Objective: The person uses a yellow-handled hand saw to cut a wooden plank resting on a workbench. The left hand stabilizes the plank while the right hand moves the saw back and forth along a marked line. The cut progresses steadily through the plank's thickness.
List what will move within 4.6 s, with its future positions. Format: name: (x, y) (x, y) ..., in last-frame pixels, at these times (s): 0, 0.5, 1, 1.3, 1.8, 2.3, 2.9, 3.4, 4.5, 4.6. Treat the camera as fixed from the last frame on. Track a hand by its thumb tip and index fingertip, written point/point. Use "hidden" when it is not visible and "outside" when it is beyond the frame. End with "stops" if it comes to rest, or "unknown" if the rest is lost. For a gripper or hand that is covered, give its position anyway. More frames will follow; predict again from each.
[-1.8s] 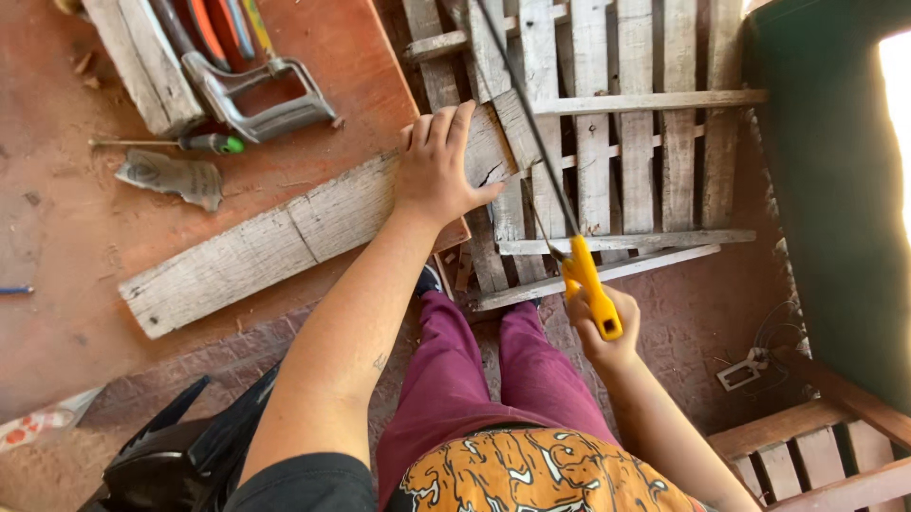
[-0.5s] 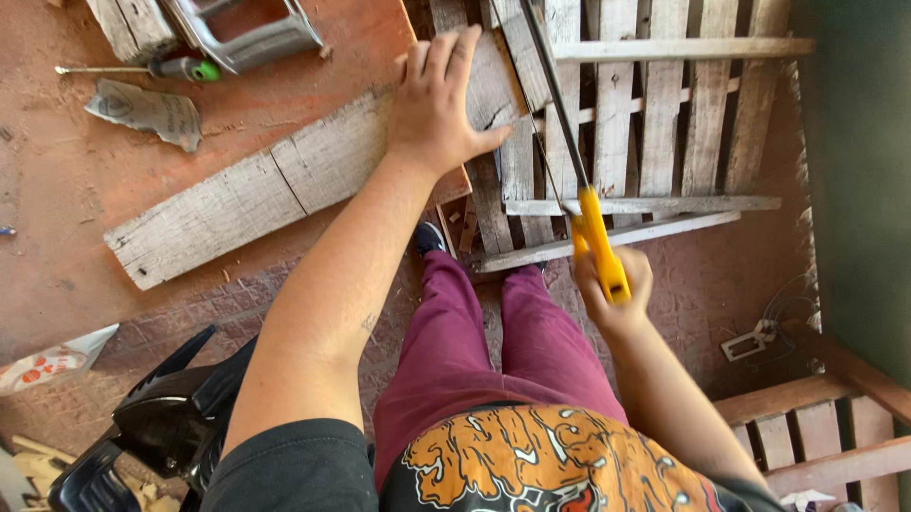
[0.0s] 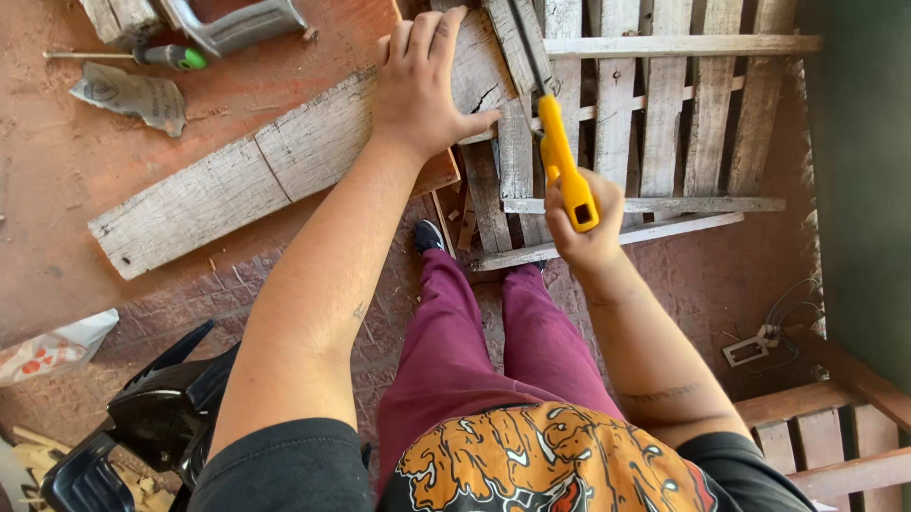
yellow-handled hand saw: (545, 97) (557, 159) (569, 198) (533, 67) (574, 205) (547, 147) (624, 120) (555, 183) outside outside
weathered wooden plank with marked lines: (319, 139) (321, 141) (322, 143) (321, 146) (328, 144) (327, 138) (347, 133) (340, 134) (307, 144) (305, 145)
left hand: (502, 120)/(457, 14) (497, 117)/(456, 11) (490, 107)/(449, 3) (497, 104)/outside (491, 107)/(446, 3) (495, 102)/(448, 2) (488, 68)/outside (482, 97)/outside (485, 78)/(462, 9) (491, 82)/(461, 4)
right hand: (553, 200)/(567, 229) (561, 241)/(568, 263) (583, 293)/(587, 303) (550, 179)/(562, 200) (594, 295)/(594, 306) (562, 230)/(575, 247) (668, 221)/(668, 233) (578, 283)/(587, 261) (536, 136)/(541, 143) (523, 144)/(534, 144)

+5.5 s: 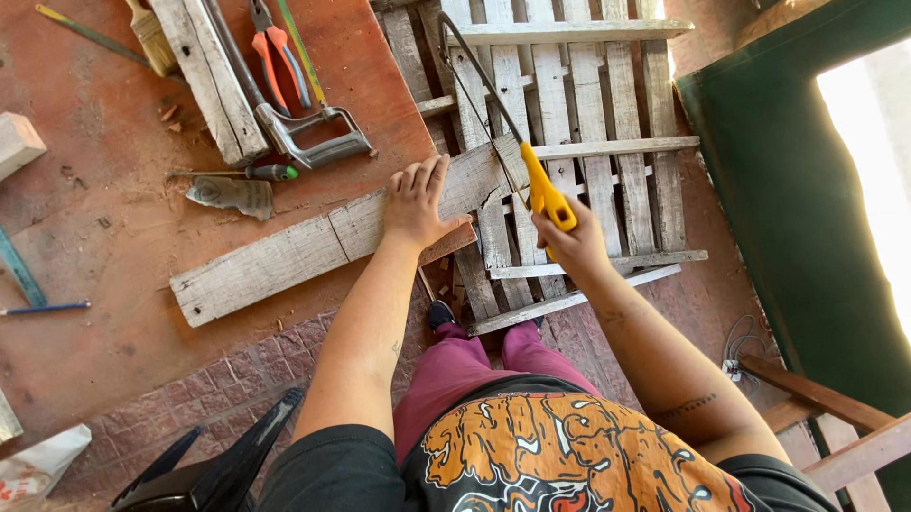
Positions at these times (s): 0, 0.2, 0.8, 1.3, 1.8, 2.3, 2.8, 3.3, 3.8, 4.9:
yellow-handled hand saw: (518, 146) (526, 169) (517, 128) (518, 107) (473, 74) (480, 74) (515, 135) (537, 202) (539, 210) (520, 157)
weathered wooden plank with marked lines: (356, 229) (356, 226) (354, 226) (354, 225) (352, 233) (351, 230) (352, 225) (354, 223) (363, 221) (371, 218)
right hand: (534, 217)/(538, 223) (545, 241)/(550, 248) (547, 187)/(546, 194) (549, 147)/(550, 157) (491, 122)/(493, 125) (497, 126)/(502, 131) (528, 213)/(529, 217) (548, 276)/(548, 281) (545, 280)/(549, 284) (528, 231)/(531, 236)

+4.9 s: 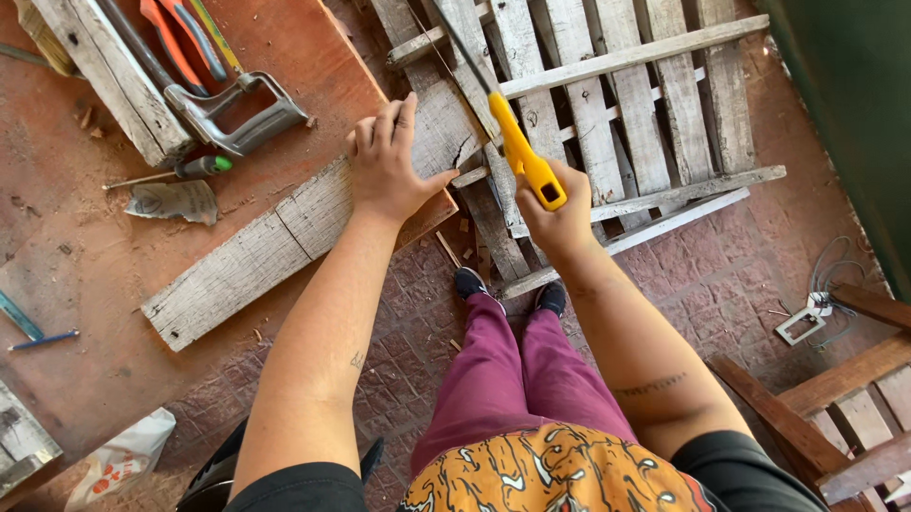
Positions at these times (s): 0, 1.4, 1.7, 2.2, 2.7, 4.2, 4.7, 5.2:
yellow-handled hand saw: (494, 97) (491, 105) (540, 161) (549, 182) (559, 191) (536, 177) (503, 119) (515, 108)
weathered wooden plank with marked lines: (325, 208) (325, 212) (327, 209) (327, 203) (336, 200) (341, 200) (342, 200) (335, 210)
left hand: (457, 180)/(411, 100) (455, 173)/(407, 97) (455, 172)/(406, 94) (458, 172)/(407, 93) (458, 171)/(407, 90) (457, 158)/(402, 82) (457, 157)/(402, 79) (446, 157)/(398, 81)
right hand: (519, 195)/(524, 202) (521, 187)/(526, 199) (570, 245)/(581, 262) (572, 251)/(588, 277) (579, 255)/(595, 280) (572, 242)/(576, 250) (542, 206)/(546, 201) (547, 191)/(549, 200)

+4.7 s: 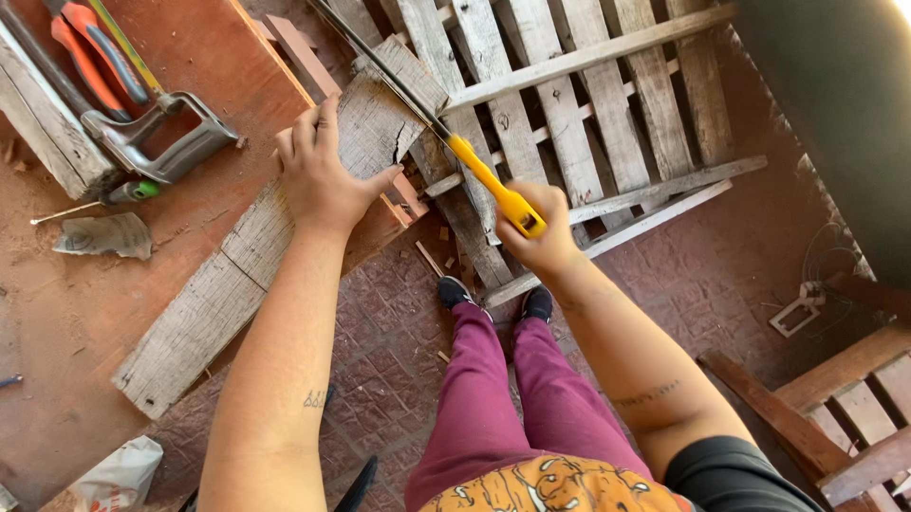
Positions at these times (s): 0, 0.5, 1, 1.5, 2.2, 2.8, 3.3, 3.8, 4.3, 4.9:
yellow-handled hand saw: (446, 134) (457, 122) (518, 192) (513, 195) (501, 221) (421, 100) (431, 135) (394, 107) (393, 66) (427, 118)
weathered wooden plank with marked lines: (278, 230) (274, 241) (279, 234) (269, 240) (261, 237) stops
left hand: (403, 176)/(333, 98) (394, 176)/(331, 101) (397, 175)/(331, 99) (426, 163)/(343, 78) (421, 179)/(360, 86) (421, 170)/(354, 82) (425, 187)/(368, 95) stops
right hand: (495, 223)/(499, 218) (499, 207)/(501, 216) (563, 271)/(568, 279) (561, 285)/(565, 280) (545, 321)/(554, 314) (479, 189)/(487, 203) (490, 243)/(499, 237) (453, 227)/(463, 225) (452, 172)/(462, 184) (482, 237)/(487, 237)

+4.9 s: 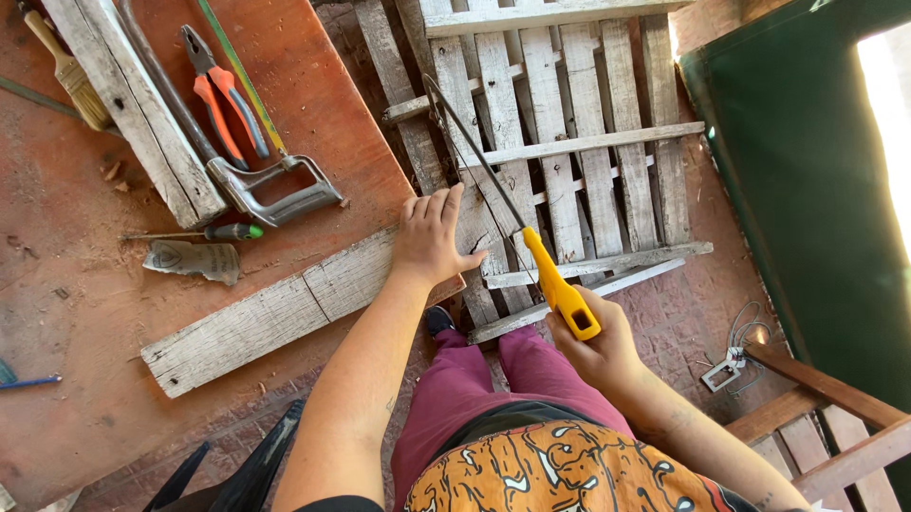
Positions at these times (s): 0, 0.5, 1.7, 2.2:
yellow-handled hand saw: (518, 226) (507, 224) (489, 176) (497, 193)
left hand: (481, 258)/(459, 185) (452, 272)/(415, 207) (445, 272)/(412, 215) (445, 278)/(412, 221)
right hand: (550, 320)/(551, 320) (534, 322)/(547, 324) (510, 255)/(517, 239) (513, 267)/(521, 269)

